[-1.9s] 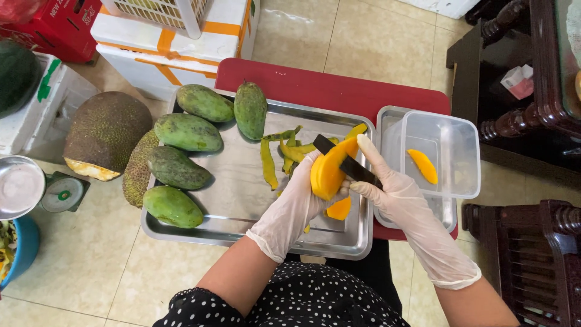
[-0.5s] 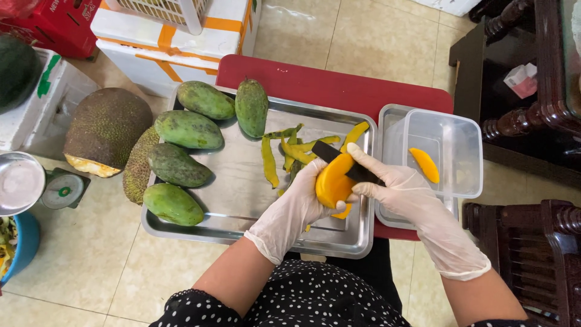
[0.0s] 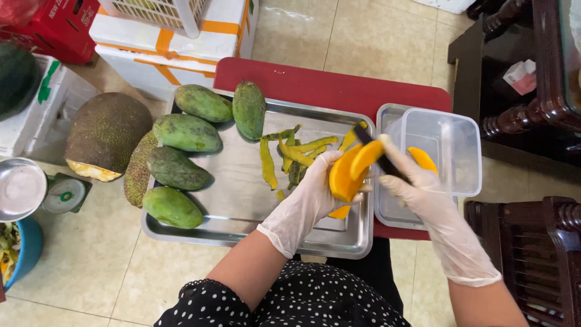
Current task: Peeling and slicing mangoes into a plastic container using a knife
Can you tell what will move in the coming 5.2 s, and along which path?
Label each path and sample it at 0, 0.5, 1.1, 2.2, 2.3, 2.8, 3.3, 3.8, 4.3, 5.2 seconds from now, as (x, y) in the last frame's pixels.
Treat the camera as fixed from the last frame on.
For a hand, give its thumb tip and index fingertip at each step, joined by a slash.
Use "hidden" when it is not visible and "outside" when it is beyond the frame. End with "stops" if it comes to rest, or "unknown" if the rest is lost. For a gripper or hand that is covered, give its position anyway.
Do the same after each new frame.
black-bladed knife: (387, 163) (467, 167) (467, 159) (349, 189) (349, 187) (366, 185) (354, 195) (354, 186) (348, 185) (344, 184)
peeled mango with pit: (343, 178) (344, 167) (339, 163) (333, 138) (336, 137) (360, 119) (339, 127) (334, 132) (336, 145) (339, 150)
thin mango slice: (365, 159) (448, 162) (410, 167) stops
left hand: (351, 152)/(363, 162) (342, 150)/(347, 152) (327, 149)/(331, 140) (316, 126)/(306, 114) (320, 121)/(311, 105) (348, 99)/(333, 61) (333, 83)/(335, 75) (326, 91)/(329, 108) (339, 102)/(331, 109) (342, 118)/(337, 128)
right hand: (377, 176)/(387, 142) (463, 180)/(468, 148) (471, 176)/(479, 137) (344, 198)/(359, 145) (344, 202)/(363, 145) (356, 210)/(376, 146) (352, 218)/(363, 150) (353, 205)/(359, 149) (344, 201)/(353, 144) (342, 201)/(353, 144)

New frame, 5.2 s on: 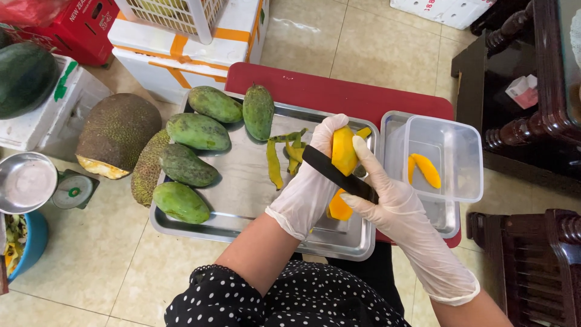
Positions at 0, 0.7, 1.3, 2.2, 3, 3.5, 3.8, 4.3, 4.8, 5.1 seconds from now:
black-bladed knife: (349, 182) (351, 180) (353, 182) (354, 171) (356, 185) (351, 163) (358, 163) (354, 174) stops
peeled mango with pit: (344, 151) (346, 154) (344, 158) (355, 167) (339, 163) (348, 168) (354, 166) (348, 177) (343, 180) (339, 185)
left hand: (348, 119)/(343, 130) (351, 129)/(348, 137) (348, 129)/(340, 138) (337, 132)/(352, 133) (336, 121)/(350, 123) (339, 126)/(353, 125) (344, 149)/(342, 135) (359, 167)/(352, 136) (359, 164)/(353, 142) (352, 166)/(353, 150)
right hand: (347, 199)/(358, 143) (344, 194)/(355, 138) (346, 196)/(358, 142) (354, 209)/(373, 143) (345, 202)/(354, 145) (344, 199)/(353, 129) (348, 187)/(371, 133) (338, 195)/(358, 142) (335, 194)/(350, 144) (330, 191)/(342, 141)

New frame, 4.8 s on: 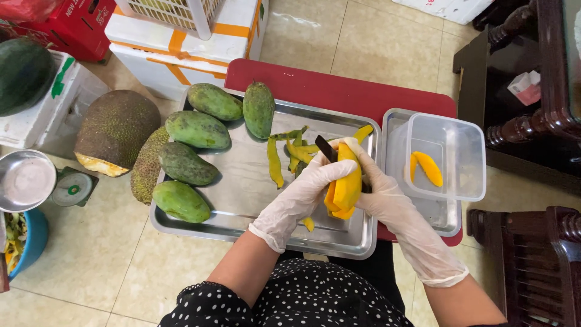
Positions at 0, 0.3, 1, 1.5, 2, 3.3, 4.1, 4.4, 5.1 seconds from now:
black-bladed knife: (351, 173) (351, 173) (362, 169) (364, 166) (351, 172) (376, 202) (334, 203) (334, 202) (329, 193)
peeled mango with pit: (343, 179) (339, 184) (335, 181) (338, 185) (329, 193) (310, 162) (307, 152) (309, 153) (312, 155)
large oval mango cheek: hidden hidden (340, 181) (346, 184) (332, 193) (347, 230) stops
left hand: (359, 163)/(353, 140) (352, 165)/(353, 149) (349, 145)/(345, 145) (346, 159)/(351, 156) (336, 180)/(343, 172) (301, 141)/(308, 133) (282, 123)/(299, 122) (291, 123)/(304, 122) (306, 128)/(316, 124)
right hand: (335, 193)/(350, 143) (329, 190)/(342, 139) (349, 185)/(351, 136) (349, 184)/(353, 149) (351, 198)/(347, 171) (357, 185)/(366, 154) (335, 218)/(343, 174) (335, 213)/(341, 169) (329, 209)/(335, 167)

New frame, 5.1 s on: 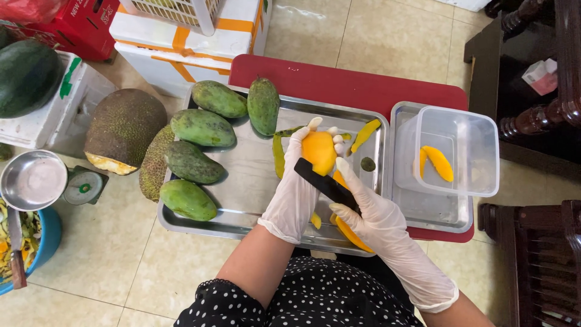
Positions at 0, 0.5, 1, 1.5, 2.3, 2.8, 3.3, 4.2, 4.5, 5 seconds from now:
black-bladed knife: (337, 191) (333, 185) (333, 189) (332, 186) (335, 180) (340, 181) (341, 181) (360, 186) (361, 184) (354, 172)
peeled mango with pit: (319, 152) (319, 150) (315, 153) (313, 151) (323, 159) (325, 164) (327, 168) (339, 165) stops
left hand: (313, 124)/(323, 120) (313, 123)/(318, 116) (310, 125)/(314, 122) (308, 128)/(307, 120) (315, 133)/(320, 122) (320, 134)/(329, 125) (320, 136)/(332, 129) (335, 170)/(339, 150) (333, 170)/(336, 156) (332, 173)/(333, 168)
right hand: (337, 208)/(343, 164) (331, 199)/(339, 155) (331, 205)/(338, 157) (327, 198)/(333, 153) (325, 187)/(335, 140) (334, 185)/(343, 146) (337, 188)/(347, 146) (354, 195)/(357, 145) (357, 191)/(358, 144) (350, 185)/(352, 135)

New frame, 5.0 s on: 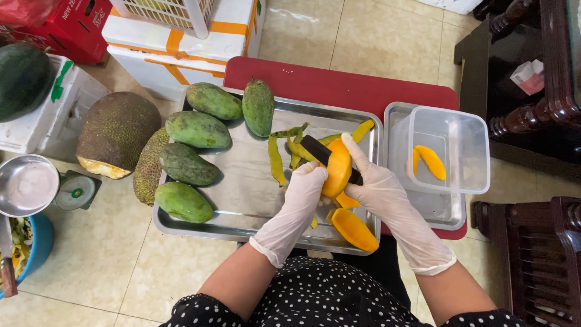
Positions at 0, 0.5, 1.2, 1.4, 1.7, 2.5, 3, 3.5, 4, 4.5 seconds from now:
black-bladed knife: (348, 172) (356, 178) (349, 166) (349, 166) (354, 159) (368, 170) (448, 156) (443, 143) (387, 185) (367, 186)
peeled mango with pit: (334, 167) (330, 170) (332, 183) (337, 183) (338, 179) (334, 163) (325, 167) (311, 167) (314, 175) (314, 175)
curved mango slice: (338, 174) (334, 174) (340, 187) (342, 187) (347, 185) (348, 173) (435, 132) (432, 161) (416, 159) (416, 159)
flat mango piece: (347, 199) (347, 199) (347, 199) (347, 199) (347, 199) (347, 199) (347, 199) (347, 199) (347, 199) (359, 193)
left hand: (326, 173)/(327, 168) (315, 175)/(319, 165) (321, 188)/(330, 180) (323, 192)/(332, 186) (327, 196)/(334, 186) (327, 188)/(333, 172) (313, 180)/(318, 166) (290, 177)/(288, 158) (323, 176)/(319, 181) (331, 182)/(329, 180)
right hand: (344, 184)/(345, 135) (354, 192)/(354, 149) (344, 186)/(346, 162) (347, 187)/(348, 167) (355, 182)/(358, 161) (352, 173)/(360, 145) (434, 140)/(469, 102) (436, 157)/(464, 118) (378, 200)/(379, 179) (358, 196)/(355, 183)

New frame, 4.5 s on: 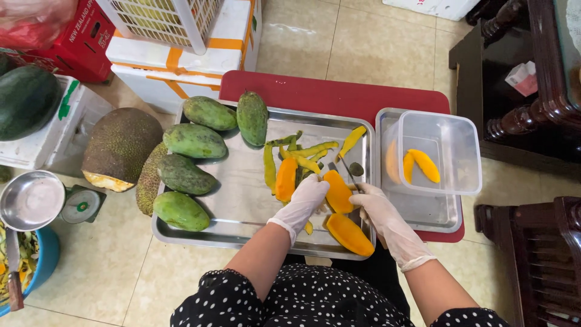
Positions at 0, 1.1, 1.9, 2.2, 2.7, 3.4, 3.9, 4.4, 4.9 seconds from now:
black-bladed knife: (359, 189) (359, 192) (359, 174) (374, 166) (368, 181) (367, 163) (369, 153) (370, 159) (385, 163)
flat mango piece: (338, 192) (333, 134) (346, 135) (361, 128) (355, 147) (352, 171) (353, 182) (347, 200) (359, 191)
narrow mango wedge: hidden hidden hidden hidden hidden (374, 165) (377, 180) (362, 184) (361, 173)
left hand: (324, 187)/(323, 185) (315, 107)/(326, 115) (340, 114)/(334, 110) (345, 106)/(340, 97) (352, 108)/(364, 99) (370, 134)/(371, 130) (363, 156)/(367, 151) (375, 171)/(370, 163) (365, 160)/(361, 150)
right hand: (350, 199)/(348, 187) (352, 198)/(363, 157) (352, 185)/(369, 137) (368, 176)/(383, 128) (360, 204)/(379, 143) (355, 194)/(378, 130) (365, 175)/(370, 135) (376, 180)/(369, 145) (368, 170)/(384, 136)

